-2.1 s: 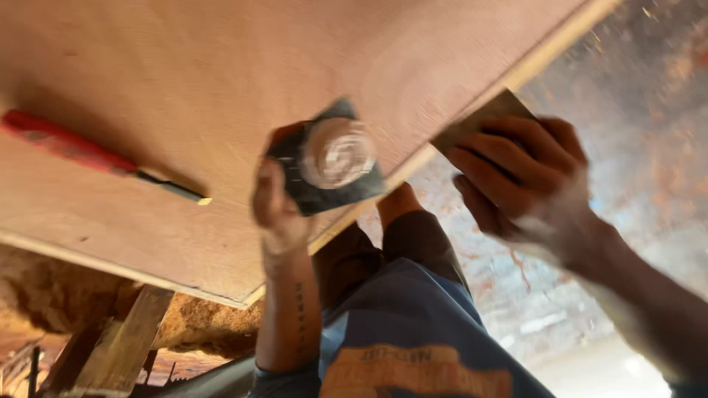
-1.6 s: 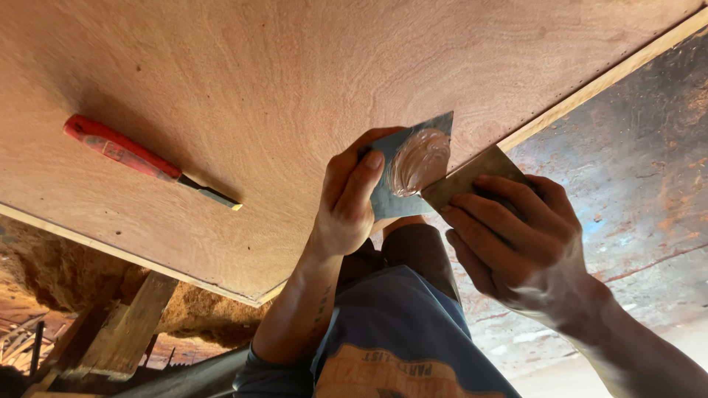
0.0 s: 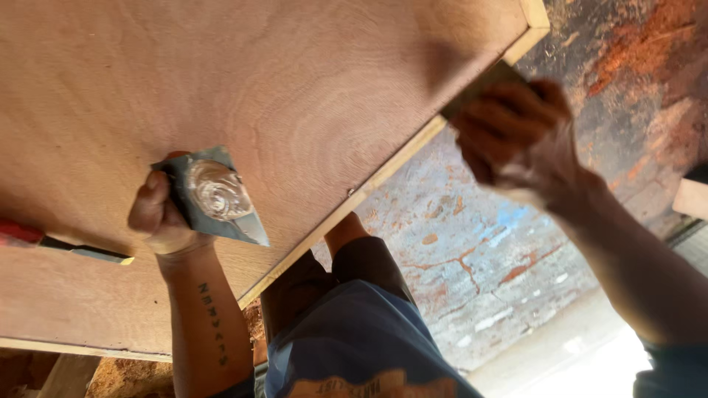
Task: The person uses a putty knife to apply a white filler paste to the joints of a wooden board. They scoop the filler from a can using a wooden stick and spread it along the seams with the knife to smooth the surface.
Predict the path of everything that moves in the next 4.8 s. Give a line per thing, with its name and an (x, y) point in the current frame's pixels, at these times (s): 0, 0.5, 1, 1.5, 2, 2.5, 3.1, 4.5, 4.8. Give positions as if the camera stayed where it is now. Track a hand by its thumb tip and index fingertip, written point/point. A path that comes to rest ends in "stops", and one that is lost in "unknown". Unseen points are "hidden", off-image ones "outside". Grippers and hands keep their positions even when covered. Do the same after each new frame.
metal scraper plate with a blob of filler: (212, 196) (200, 193) (219, 195) (226, 187) (230, 188) (234, 192) (347, 176) (385, 138) (363, 115)
flat metal putty knife: (489, 99) (512, 49) (455, 117) (384, 181) (410, 184) (537, 55) (566, 42) (488, 103) (521, 117)
left hand: (151, 182)/(190, 166) (150, 183)/(186, 165) (165, 184)/(208, 167) (161, 172)/(203, 152) (169, 172)/(214, 153) (178, 194)/(211, 169) (293, 178)/(316, 138) (340, 149)/(351, 130) (310, 134)/(316, 106)
right hand: (459, 129)/(456, 124) (478, 83)/(471, 72) (428, 150)/(423, 137) (357, 212)/(354, 197) (395, 211)/(387, 198) (512, 88)/(499, 79) (533, 83)/(531, 72) (462, 165)/(462, 139) (518, 155)/(513, 135)

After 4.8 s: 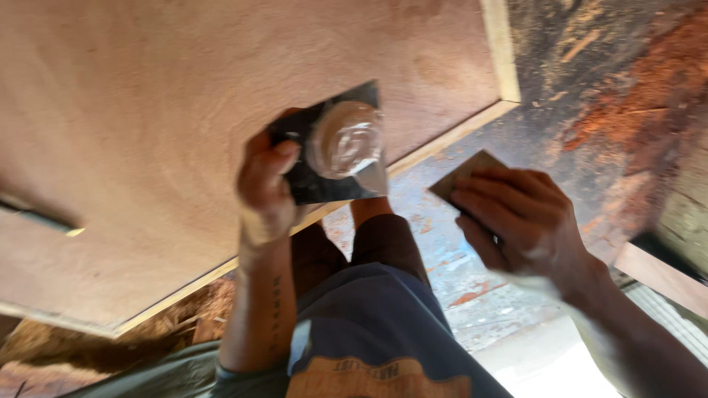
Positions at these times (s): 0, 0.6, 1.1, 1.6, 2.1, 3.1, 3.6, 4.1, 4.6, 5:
metal scraper plate with a blob of filler: (335, 145) (323, 151) (260, 157) (255, 166) (245, 168) (321, 151) (403, 145) (375, 118) (344, 121) (343, 138)
flat metal putty knife: (470, 184) (540, 108) (475, 136) (497, 141) (527, 130) (510, 153) (475, 175) (503, 167) (536, 129) (494, 156)
left hand: (282, 152)/(292, 127) (272, 149)/(301, 126) (208, 163)/(236, 133) (201, 162)/(235, 145) (194, 162)/(230, 140) (270, 156)/(305, 132) (365, 161)/(368, 152) (360, 137)/(345, 129) (300, 134)/(309, 111) (291, 148)/(309, 114)
right hand: (461, 216)/(461, 197) (504, 133)/(508, 124) (446, 167)/(450, 145) (474, 165)/(480, 150) (494, 149)/(503, 128) (490, 173)/(486, 138) (443, 220)/(448, 193) (494, 191)/(494, 167) (501, 148)/(511, 130) (483, 174)/(482, 153)

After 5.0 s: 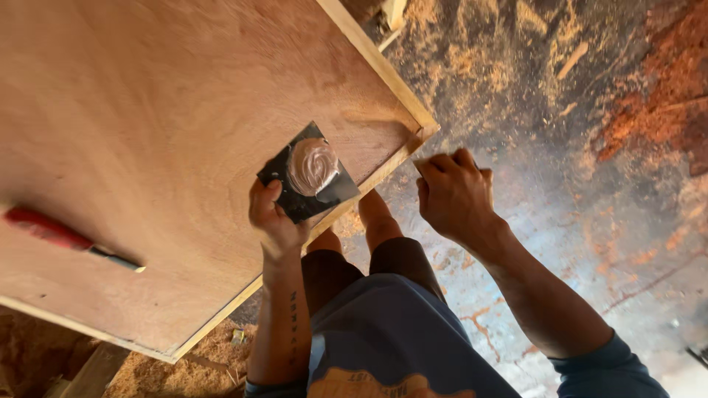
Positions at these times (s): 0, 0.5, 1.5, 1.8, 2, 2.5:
metal scraper plate with a blob of filler: (309, 174) (306, 225) (331, 178) (471, 112) (505, 125) (567, 51)
flat metal putty knife: (429, 168) (475, 159) (485, 128) (628, 50) (680, 29) outside
left hand: (269, 186)/(282, 161) (264, 239)/(282, 202) (279, 185)/(295, 150) (423, 124)/(436, 85) (460, 150)/(471, 111) (517, 113)/(495, 54)
right hand: (424, 184)/(420, 168) (494, 144)/(477, 139) (460, 87)/(444, 93) (610, 33)/(582, 40) (699, 4)/(662, 12) outside

